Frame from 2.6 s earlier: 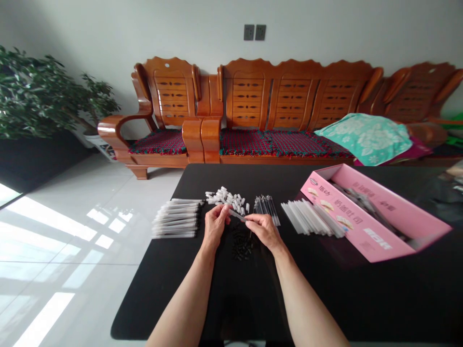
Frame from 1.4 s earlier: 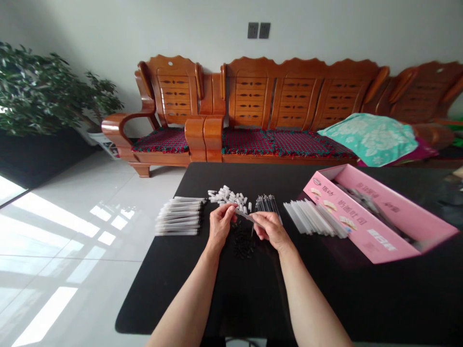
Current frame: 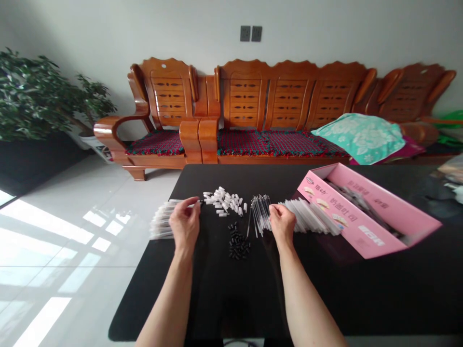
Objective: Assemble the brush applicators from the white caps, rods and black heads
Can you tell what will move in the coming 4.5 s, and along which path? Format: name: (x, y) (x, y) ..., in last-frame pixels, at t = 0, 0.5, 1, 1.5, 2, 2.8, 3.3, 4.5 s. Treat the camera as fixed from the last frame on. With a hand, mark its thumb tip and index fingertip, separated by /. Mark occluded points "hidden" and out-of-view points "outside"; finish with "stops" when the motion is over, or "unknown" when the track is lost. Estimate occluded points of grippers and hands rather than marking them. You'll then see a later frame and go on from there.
translucent applicator barrel: hidden (281, 212) (276, 205) (271, 208) (280, 204) (265, 208) (269, 207) (260, 210)
thin dark rod: (249, 224) (249, 224) (248, 218) (241, 203) (240, 211) (248, 213) hidden hidden
left hand: (197, 203)/(197, 200) (228, 212)/(230, 211) (249, 225)/(247, 226) (238, 215)/(238, 217) (240, 217)/(244, 214) (244, 214)/(247, 212) (217, 201)/(219, 196) (243, 213)/(242, 212)
right hand: (272, 206)/(269, 207) (285, 217)/(286, 218) (276, 207)/(275, 209) (270, 205)/(271, 210) (278, 204)/(279, 203) (265, 208)/(266, 207) (267, 208)/(267, 206) (260, 210)/(261, 208)

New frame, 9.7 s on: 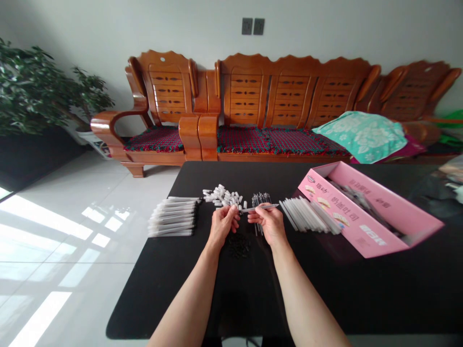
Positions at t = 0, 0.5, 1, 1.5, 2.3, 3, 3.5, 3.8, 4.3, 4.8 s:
translucent applicator barrel: (260, 208) (259, 208) (259, 207) (260, 207) (261, 209) (243, 214) (241, 214) (239, 214) (241, 214) (193, 201)
small black head: (240, 211) (240, 212) (241, 213) (243, 215) (258, 229) hidden hidden hidden hidden hidden
small white cap: hidden hidden hidden hidden (220, 213) (225, 203) (229, 206) (231, 207) (233, 206) hidden
left hand: (239, 206)/(240, 213) (239, 207)/(240, 215) (240, 208)/(241, 217) (245, 211)/(242, 219) (226, 214)/(227, 213) (225, 203)/(227, 202) (229, 204)/(232, 202) (229, 204)/(233, 203) (232, 204)/(235, 201) (197, 198)/(198, 194)
right hand: (256, 208)/(258, 208) (256, 208)/(259, 208) (256, 208)/(259, 207) (258, 207)/(260, 207) (261, 208)/(259, 209) (247, 217)/(242, 216) (246, 218)/(241, 217) (245, 218)/(241, 221) (247, 216)/(243, 221) (255, 207)/(249, 209)

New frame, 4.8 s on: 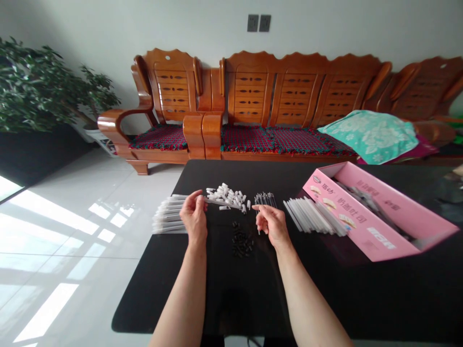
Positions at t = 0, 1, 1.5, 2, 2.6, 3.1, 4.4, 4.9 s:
translucent applicator barrel: (197, 200) (173, 213) hidden hidden hidden hidden hidden hidden
translucent applicator barrel: hidden hidden (289, 209) (277, 206) (272, 207) (263, 211) (288, 201) (287, 201)
thin dark rod: hidden (258, 220) (258, 220) (258, 220) (255, 217) (253, 210) (251, 211) (251, 215)
left hand: (201, 196)/(201, 192) (153, 210)/(153, 210) (221, 200)/(223, 193) (228, 206)/(230, 203) (257, 228)/(254, 225) (253, 223)/(249, 224) (247, 217)/(249, 215) (246, 218)/(249, 218)
right hand: (260, 206)/(252, 208) (278, 202)/(274, 205) (292, 214)/(289, 215) (279, 204)/(278, 210) (272, 204)/(271, 208) (261, 209)/(261, 211) (285, 202)/(286, 199) (285, 201)/(287, 199)

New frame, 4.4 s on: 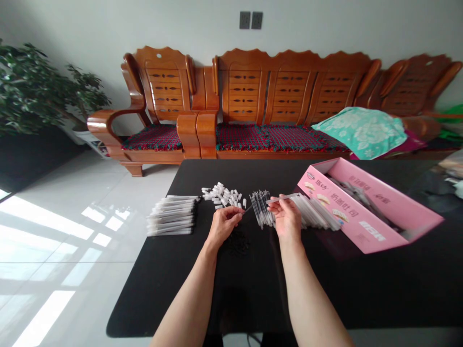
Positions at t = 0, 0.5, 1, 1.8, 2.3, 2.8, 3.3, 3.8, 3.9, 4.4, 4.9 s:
translucent applicator barrel: (282, 199) (281, 198) (265, 202) (270, 203) (269, 203) (263, 203) stops
right hand: (280, 200)/(280, 196) (279, 198)/(281, 197) (264, 205)/(265, 202) (270, 204)/(268, 201) (268, 204)/(267, 202) (260, 204)/(261, 203) stops

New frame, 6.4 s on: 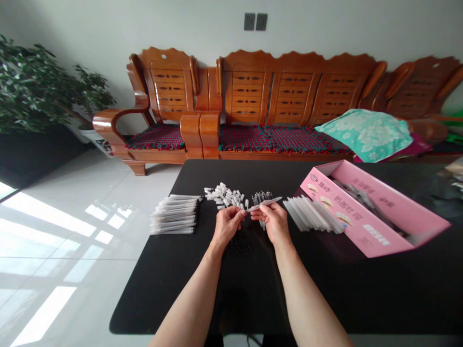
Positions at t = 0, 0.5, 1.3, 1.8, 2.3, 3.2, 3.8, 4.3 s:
translucent applicator barrel: (263, 204) (264, 204) (264, 205) (266, 206) (265, 208) (246, 212) (240, 213) (240, 213)
small black head: (245, 211) (245, 212) (245, 212) (250, 211) (263, 230) hidden hidden hidden
small white cap: hidden hidden hidden hidden (219, 207) (225, 201) (227, 203) (231, 205)
left hand: (246, 210)/(245, 218) (247, 211)/(245, 217) (246, 212)/(244, 216) (231, 203)/(232, 206) (220, 208)/(223, 204) (226, 203)/(225, 200) (227, 203)/(227, 201) (231, 203)/(233, 203)
right hand: (260, 205)/(262, 204) (261, 205)/(262, 205) (260, 205)/(262, 205) (264, 207)/(265, 206) (263, 206)/(261, 206) (249, 216)/(244, 213) (246, 220)/(241, 215) (246, 219)/(240, 215)

